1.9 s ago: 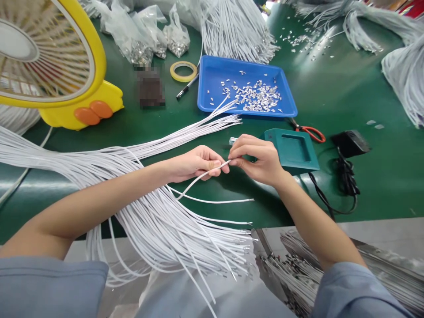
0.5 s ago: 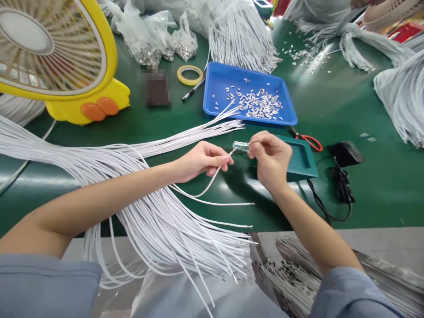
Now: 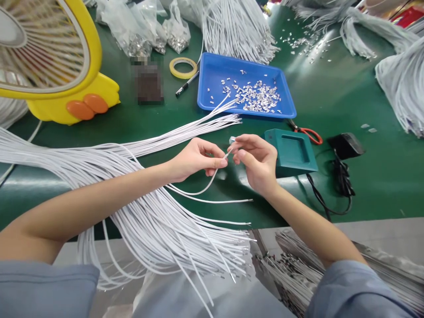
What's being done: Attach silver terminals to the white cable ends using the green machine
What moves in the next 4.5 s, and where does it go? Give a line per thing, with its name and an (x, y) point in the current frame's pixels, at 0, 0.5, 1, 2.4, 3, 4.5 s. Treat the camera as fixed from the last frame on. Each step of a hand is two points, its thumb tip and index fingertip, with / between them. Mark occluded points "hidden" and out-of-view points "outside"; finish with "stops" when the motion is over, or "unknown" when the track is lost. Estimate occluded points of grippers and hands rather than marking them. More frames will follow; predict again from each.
right hand: (235, 151)/(235, 140) (233, 150)/(236, 137) (228, 154)/(233, 140) (234, 151)/(232, 142) (227, 155)/(230, 144) (227, 156)/(231, 139)

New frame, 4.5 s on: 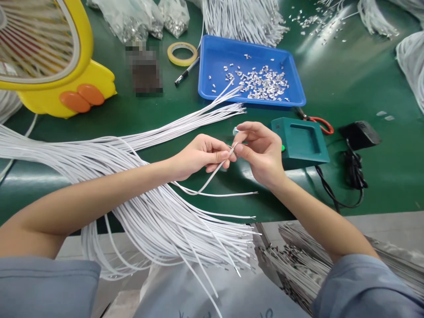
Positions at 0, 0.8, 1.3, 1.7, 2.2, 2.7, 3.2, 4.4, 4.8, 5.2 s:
white cable: (212, 177) (215, 177) (212, 171) (211, 169) (212, 169) (214, 168) (214, 175) (215, 171) (214, 173) (210, 174)
left hand: (240, 155)/(234, 162) (242, 156)/(234, 163) (239, 148)/(232, 158) (239, 145)/(229, 156) (238, 147)/(230, 157) (239, 148)/(232, 161) (241, 156)/(235, 166) (239, 163)/(230, 156) (240, 164)/(226, 158) (241, 162)/(222, 156)
right hand: (232, 147)/(236, 128) (234, 149)/(240, 136) (245, 141)/(243, 130) (247, 142)/(243, 130) (249, 140)/(245, 130) (246, 142)/(245, 127) (234, 152)/(244, 137) (245, 141)/(239, 134) (246, 142)/(240, 132) (240, 147)/(238, 135)

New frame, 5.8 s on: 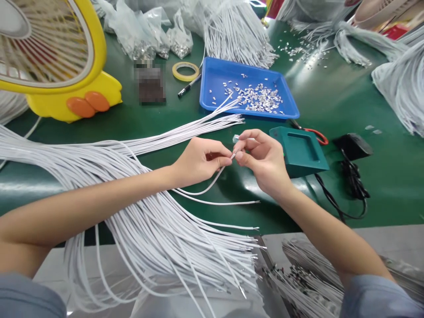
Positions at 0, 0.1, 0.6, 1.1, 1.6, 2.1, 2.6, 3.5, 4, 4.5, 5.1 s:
white cable: (216, 178) (203, 181) (214, 175) (217, 182) (213, 173) (213, 170) (213, 173) hidden hidden hidden hidden
white cable: (222, 203) (222, 203) (222, 203) (222, 203) (222, 203) (222, 203) (222, 203) (222, 203) (222, 203) (180, 126) (182, 109)
left hand: (232, 157)/(230, 163) (225, 153)/(225, 160) (234, 148)/(227, 153) (235, 154)/(231, 160) (227, 146)/(229, 142) (225, 148)/(228, 137) (226, 152)/(228, 141) (259, 203)/(269, 202) (271, 278)/(253, 252) (179, 136)/(181, 135) (180, 118)/(177, 128)
right hand: (232, 154)/(239, 139) (230, 155)/(234, 138) (239, 144)/(237, 129) (236, 147)/(234, 153) (253, 138)/(248, 133) (252, 147)/(257, 145) (246, 149)/(249, 150) (245, 137)/(229, 138) (217, 161)/(207, 166) (207, 210)/(196, 222) (207, 212)/(197, 221)

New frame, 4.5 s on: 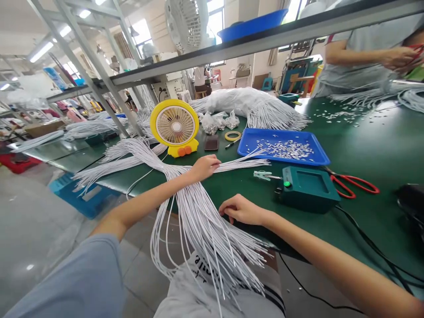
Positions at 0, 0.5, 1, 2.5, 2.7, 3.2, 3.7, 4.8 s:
white cable: (222, 163) (224, 155) (257, 200) (227, 185) (228, 187) (222, 185) (221, 188) (236, 192)
left hand: (220, 166)/(221, 167) (221, 157)/(219, 163) (257, 200)/(257, 206) (244, 166)/(244, 176) (245, 171)/(245, 180) (243, 173)/(239, 179) (243, 175)/(239, 182) (248, 182)/(246, 181)

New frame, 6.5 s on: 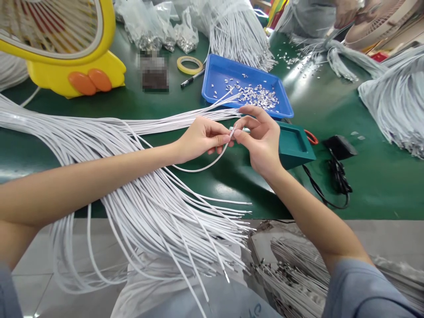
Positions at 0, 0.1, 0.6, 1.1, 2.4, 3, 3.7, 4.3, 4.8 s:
white cable: (217, 160) (217, 159) (214, 158) (215, 159) (221, 157) (219, 159) (219, 155) (215, 157) (207, 157)
left hand: (243, 141)/(233, 145) (242, 140)/(232, 145) (240, 140)/(229, 142) (238, 141)/(230, 142) (237, 137)/(234, 141) (244, 140)/(233, 144) (243, 128)/(240, 137) (242, 136)/(235, 143) (220, 131)/(225, 130)
right hand: (229, 128)/(238, 110) (229, 128)/(239, 109) (239, 127)/(244, 106) (240, 125)/(242, 105) (246, 117)/(243, 106) (235, 129)/(242, 112) (247, 123)/(246, 105) (242, 130)/(234, 135) (248, 122)/(243, 117)

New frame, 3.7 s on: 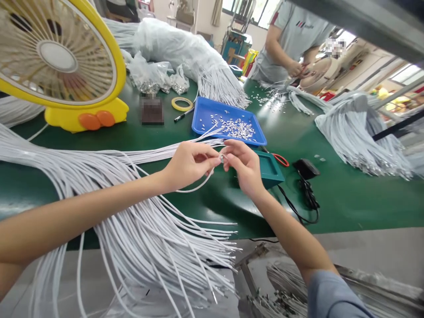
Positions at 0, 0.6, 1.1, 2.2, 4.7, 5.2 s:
white cable: (205, 181) (202, 182) (196, 181) (196, 183) (212, 166) (194, 140)
left hand: (221, 160)/(220, 167) (221, 166)/(217, 171) (207, 159)/(211, 158) (208, 165)/(209, 157) (210, 180)/(205, 182) (179, 148)/(181, 148)
right hand: (225, 156)/(223, 143) (222, 160)/(217, 164) (227, 153)/(224, 149) (222, 164)/(225, 165) unknown

